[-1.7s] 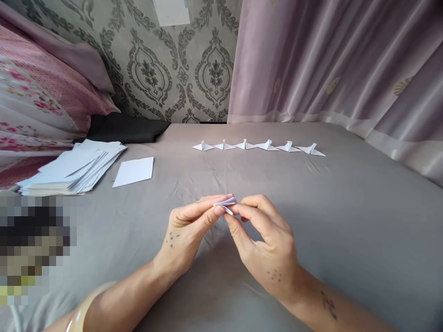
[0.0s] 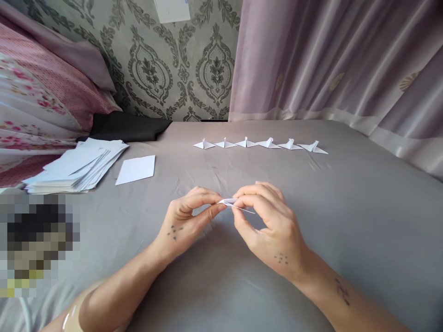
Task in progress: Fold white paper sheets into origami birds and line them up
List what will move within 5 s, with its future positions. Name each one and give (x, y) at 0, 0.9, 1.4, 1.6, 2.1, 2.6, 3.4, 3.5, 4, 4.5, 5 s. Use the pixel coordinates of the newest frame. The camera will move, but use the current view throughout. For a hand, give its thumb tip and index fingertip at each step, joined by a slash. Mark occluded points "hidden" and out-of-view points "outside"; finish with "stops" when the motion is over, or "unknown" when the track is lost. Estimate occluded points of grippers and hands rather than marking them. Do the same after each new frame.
partly folded white paper origami bird: (229, 203) (230, 204) (233, 201) (235, 200) (231, 202) (222, 192) (226, 198) (225, 199) (230, 203) stops
left hand: (225, 208)/(231, 206) (231, 216)/(235, 207) (225, 211)/(229, 208) (224, 206)/(228, 208) (229, 209)/(228, 205) (223, 202)/(223, 200) (224, 210)/(226, 208) (223, 210)/(227, 209) (220, 211)/(232, 209) (215, 213)/(234, 206) (217, 208)/(230, 204)
right hand: (242, 207)/(236, 212) (236, 205)/(233, 212) (240, 205)/(240, 209) (238, 207)/(244, 194) (238, 213)/(243, 184) (241, 210)/(231, 203) (240, 213)/(228, 204) (241, 213)/(229, 205) (239, 216)/(230, 204) (238, 206)/(237, 209) (242, 206)/(231, 207)

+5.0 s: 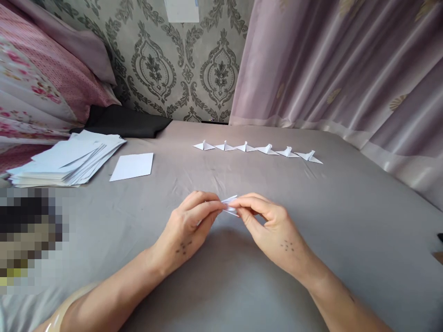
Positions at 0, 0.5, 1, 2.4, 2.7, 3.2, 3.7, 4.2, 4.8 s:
partly folded white paper origami bird: (230, 205) (232, 207) (228, 213) (219, 209) (224, 200) (221, 201) (228, 207) (229, 212) (227, 205)
left hand: (216, 212)/(229, 208) (219, 212)/(230, 212) (228, 209)/(231, 201) (213, 194)/(220, 209) (221, 201)/(226, 203) (224, 206)/(224, 204) (217, 214)/(229, 212) (214, 216)/(230, 217) (221, 208)/(222, 208)
right hand: (241, 211)/(230, 211) (243, 212)/(231, 213) (245, 198)/(246, 191) (227, 211)/(224, 209) (233, 202)/(233, 200) (226, 212)/(223, 201) (235, 217)/(224, 202) (237, 219)/(227, 208) (235, 210)/(228, 210)

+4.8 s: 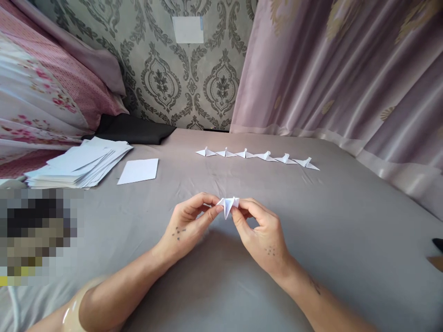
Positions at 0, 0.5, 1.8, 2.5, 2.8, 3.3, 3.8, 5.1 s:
left hand: (222, 209)/(223, 208) (218, 200)/(219, 195) (216, 205)/(221, 208) (219, 206)/(222, 208) (221, 205)/(222, 208) (220, 203)/(219, 208) (222, 208)/(224, 205) (229, 214)/(223, 210)

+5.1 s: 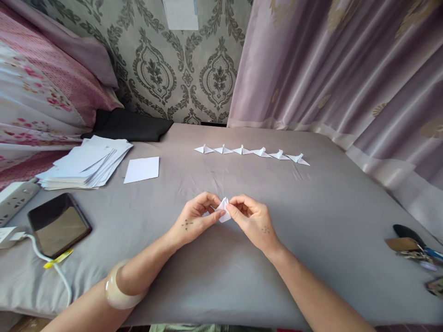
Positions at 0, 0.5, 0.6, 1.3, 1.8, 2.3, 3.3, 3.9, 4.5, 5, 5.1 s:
partly folded white paper origami bird: (224, 209) (224, 212) (224, 212) (237, 205) (254, 191) (244, 195) (238, 194) (234, 192) stops
left hand: (225, 212)/(220, 208) (226, 214)/(220, 205) (226, 214)/(221, 204) (239, 207)/(235, 214) (239, 181)/(256, 202) (243, 189)/(243, 208) (239, 192)/(236, 199) (232, 192)/(232, 197) (230, 196)/(231, 192) stops
right hand: (229, 206)/(228, 210) (226, 208)/(228, 213) (227, 208)/(229, 213) (237, 200)/(233, 200) (257, 180)/(255, 188) (247, 186)/(244, 194) (242, 200)/(236, 203) (239, 194)/(236, 194) (240, 198)/(237, 192) stops

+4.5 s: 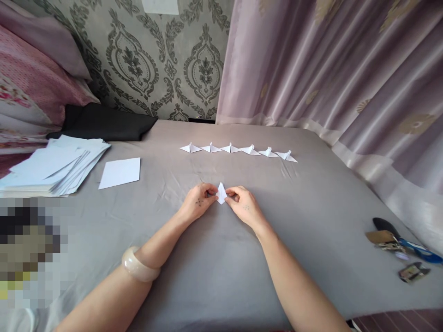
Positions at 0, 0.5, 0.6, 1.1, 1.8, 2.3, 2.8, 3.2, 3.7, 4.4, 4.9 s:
left hand: (216, 198)/(218, 194) (217, 198)/(219, 193) (217, 198)/(218, 195) (217, 198)/(216, 199) (215, 197)/(215, 199) (213, 197)/(215, 201) (214, 198)/(215, 202) (213, 197)/(216, 199) (209, 198)/(216, 199) (221, 201)/(217, 195) (223, 202)/(220, 194)
right hand: (227, 199)/(224, 193) (227, 199)/(224, 192) (227, 199)/(224, 192) (226, 197)/(225, 196) (227, 196)/(226, 198) (229, 199)/(225, 200) (232, 204)/(223, 201) (232, 204)/(223, 201) (230, 204)/(226, 207) (224, 199)/(227, 193) (225, 201)/(228, 189)

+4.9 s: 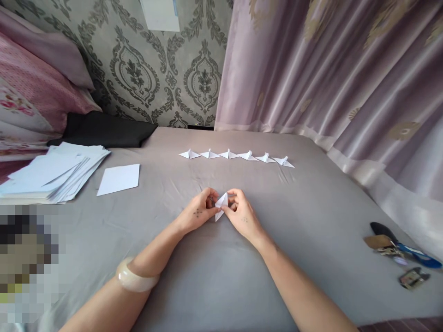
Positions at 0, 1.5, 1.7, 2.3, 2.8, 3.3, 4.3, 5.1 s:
left hand: (222, 208)/(218, 200) (221, 201)/(218, 205) (222, 202)/(219, 199) (220, 201)/(220, 204) (213, 211)/(218, 211) (220, 213)/(219, 210) (218, 204)/(215, 209) (216, 206)/(220, 206)
right hand: (223, 206)/(226, 195) (222, 205)/(225, 215) (223, 207)/(226, 216) (229, 202)/(226, 206) (232, 209)/(224, 211) (230, 208)/(225, 212) (226, 204)/(226, 207) (227, 205)/(226, 206)

